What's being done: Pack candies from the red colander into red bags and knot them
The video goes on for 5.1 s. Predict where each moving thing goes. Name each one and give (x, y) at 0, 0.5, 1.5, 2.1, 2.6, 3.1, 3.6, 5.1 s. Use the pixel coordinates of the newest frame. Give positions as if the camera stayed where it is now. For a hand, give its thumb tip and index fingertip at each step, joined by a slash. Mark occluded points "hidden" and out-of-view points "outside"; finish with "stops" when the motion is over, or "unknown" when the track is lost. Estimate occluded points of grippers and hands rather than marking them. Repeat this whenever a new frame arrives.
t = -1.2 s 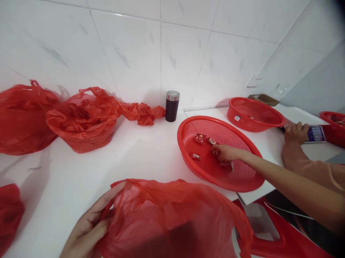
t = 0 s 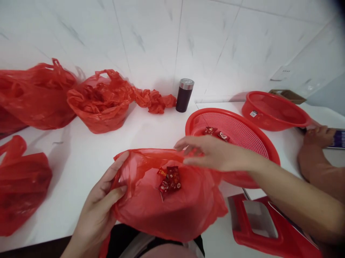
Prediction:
bunch of dark red wrapped candies: (169, 181) (170, 180) (169, 184) (170, 181) (170, 181) (168, 189) (164, 192) hidden
red and white candy packet: (211, 132) (210, 133) (161, 171) (159, 175) (159, 174) (158, 178) (158, 171) (164, 187)
small red wrapped candies: (205, 145) (205, 145) (205, 145) (204, 148) (213, 146) (173, 179) (177, 196) hidden
left hand: (132, 183)/(122, 155) (132, 190)/(121, 161) (137, 183)/(126, 155) (130, 185)/(121, 157) (130, 183)/(124, 157) (131, 183)/(125, 154) (126, 185)/(121, 157) (140, 173)/(145, 171)
right hand: (187, 161)/(177, 150) (207, 141)/(207, 127) (170, 174)/(164, 166) (207, 149)/(203, 149) (212, 155)/(214, 154) (175, 179)/(168, 176) (159, 182)/(157, 167) (167, 180)/(174, 189)

